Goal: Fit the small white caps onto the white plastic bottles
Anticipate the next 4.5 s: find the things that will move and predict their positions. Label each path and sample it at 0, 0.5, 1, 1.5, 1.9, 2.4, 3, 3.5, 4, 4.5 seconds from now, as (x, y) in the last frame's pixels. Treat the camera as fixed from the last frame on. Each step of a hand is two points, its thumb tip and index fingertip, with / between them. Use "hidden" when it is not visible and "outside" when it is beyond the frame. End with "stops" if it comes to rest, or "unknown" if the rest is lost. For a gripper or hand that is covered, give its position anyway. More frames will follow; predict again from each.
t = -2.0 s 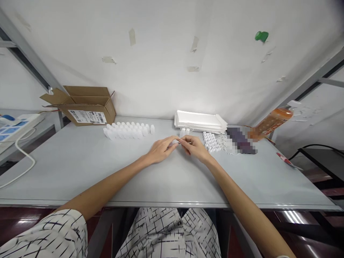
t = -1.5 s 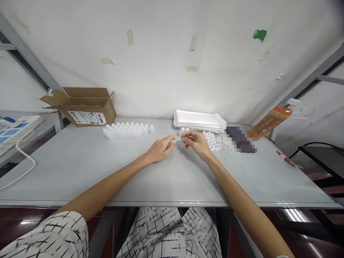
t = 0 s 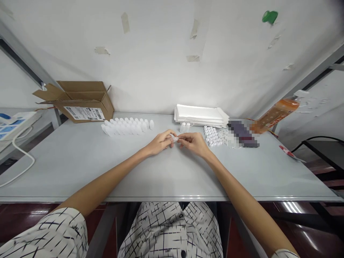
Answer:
left hand: (176, 139)/(177, 139) (175, 135)/(175, 140) (175, 137)/(174, 142) (175, 136)/(174, 142) (177, 138)/(176, 141) (175, 140)/(176, 136) (175, 134)/(173, 139) (176, 133)/(169, 141) (177, 134)/(170, 143) (177, 135)/(174, 141)

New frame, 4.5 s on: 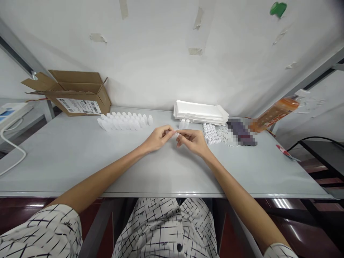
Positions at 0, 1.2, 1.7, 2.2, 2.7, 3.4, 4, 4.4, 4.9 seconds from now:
small white plastic bottle: (172, 133) (172, 131) (168, 132) (161, 126) (163, 129) (166, 133) (170, 138) (174, 141) (174, 142)
small white cap: hidden hidden hidden hidden hidden (206, 135) (189, 131) (179, 139) (177, 140)
thin white loop: (176, 132) (179, 129) (175, 132) (167, 128) (168, 136) (169, 142) (169, 148) (172, 150) hidden
left hand: (176, 132)/(173, 137) (177, 128)/(175, 133) (171, 126)/(172, 131) (173, 127)/(163, 131) (171, 131)/(167, 133) (175, 136)/(167, 139) (181, 143)/(167, 143) (180, 144)/(175, 148) (179, 144)/(175, 146)
right hand: (177, 136)/(172, 136) (182, 129)/(181, 128) (177, 135)/(176, 134) (194, 123)/(192, 125) (211, 131)/(212, 134) (209, 134)/(208, 136) (193, 128)/(193, 132) (180, 136)/(182, 138) (178, 140)/(177, 140)

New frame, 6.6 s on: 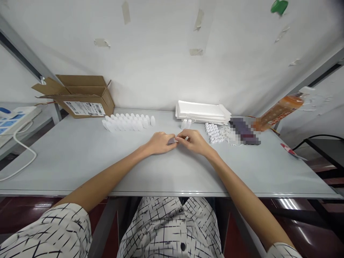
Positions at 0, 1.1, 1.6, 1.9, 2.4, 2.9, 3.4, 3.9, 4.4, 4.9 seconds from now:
small white plastic bottle: (173, 141) (175, 135) (178, 134) (177, 137) (177, 137) (178, 135) (182, 141) (178, 139) (172, 131) (174, 134)
small white cap: (176, 140) (179, 133) (181, 133) (181, 135) (182, 136) (183, 133) (186, 139) (180, 134) (175, 130) (177, 133)
thin white loop: hidden hidden (179, 142) hidden hidden hidden hidden hidden hidden (181, 135)
left hand: (177, 142)/(172, 144) (178, 137)/(178, 136) (178, 136)/(178, 134) (182, 135)/(173, 144) (181, 139)/(175, 144) (182, 138)/(180, 140) (187, 141)/(180, 148) (184, 142)/(181, 147) (174, 137)/(177, 131) (176, 137)/(178, 135)
right hand: (177, 138)/(176, 142) (181, 131)/(184, 137) (182, 128)/(186, 140) (180, 130)/(187, 140) (182, 130)/(192, 141) (182, 127)/(189, 141) (182, 129)/(195, 141) (179, 132)/(190, 144) (188, 128)/(187, 130) (183, 128)/(183, 126)

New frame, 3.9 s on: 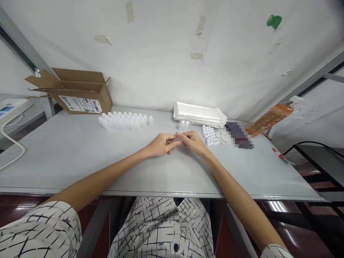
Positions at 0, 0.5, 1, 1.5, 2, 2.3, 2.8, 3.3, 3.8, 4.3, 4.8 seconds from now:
small white plastic bottle: (175, 140) (169, 131) (171, 134) stops
left hand: (180, 143)/(177, 147) (171, 137)/(174, 131) (173, 138)/(175, 135) stops
right hand: (176, 132)/(187, 145) (185, 129)/(184, 131) (181, 128)/(180, 126) (179, 133)/(180, 134) stops

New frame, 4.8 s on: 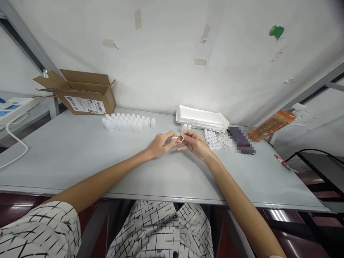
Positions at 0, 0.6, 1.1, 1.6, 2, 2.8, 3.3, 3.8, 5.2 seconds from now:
small white plastic bottle: (171, 139) (171, 139) (171, 139) (170, 141) (170, 140) (181, 138) (200, 133) (198, 132) (193, 131)
small white cap: (175, 138) (175, 138) (175, 138) (174, 139) (174, 139) (183, 134) (202, 129) (199, 129) (195, 127)
small white plastic bottle: (153, 123) (153, 123) (153, 123) (153, 123) (153, 123) (153, 123) (153, 123) (153, 123) (164, 132)
left hand: (177, 140)/(178, 140) (177, 139)/(178, 141) (176, 140)/(177, 142) (175, 140)/(173, 144) (174, 141)/(173, 144) (176, 139)/(181, 137) (156, 117)/(160, 119) (151, 115)/(155, 116) (167, 133)/(170, 132)
right hand: (181, 135)/(181, 137) (181, 135)/(181, 137) (180, 136)/(180, 138) (177, 136)/(177, 140) (176, 137)/(175, 140) (187, 132)/(186, 134) (206, 125)/(204, 127) (203, 126)/(201, 128) (198, 123)/(196, 127)

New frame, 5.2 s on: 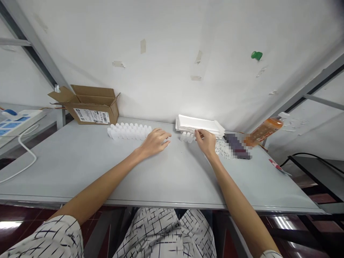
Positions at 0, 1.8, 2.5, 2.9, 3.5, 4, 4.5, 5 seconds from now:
small white plastic bottle: (165, 140) (168, 143) (174, 146) (173, 144) (173, 143) (172, 143) (172, 146) (174, 148)
thin white loop: hidden (220, 147) (196, 139) (184, 138) (182, 142) (179, 144) (178, 146) (178, 147)
left hand: (168, 140)/(171, 140) (173, 145)/(169, 146) (177, 147)/(174, 150) (177, 146)/(177, 145) (177, 144)/(177, 143) (176, 143)/(177, 145) (174, 148)/(173, 150) (173, 149)/(171, 154)
right hand: (196, 130)/(194, 135) (222, 145)/(222, 146) (199, 138)/(197, 139) (188, 137)/(185, 139) (185, 142)/(182, 144) (182, 145)/(180, 147) (181, 145)/(181, 150) (179, 150)/(174, 148)

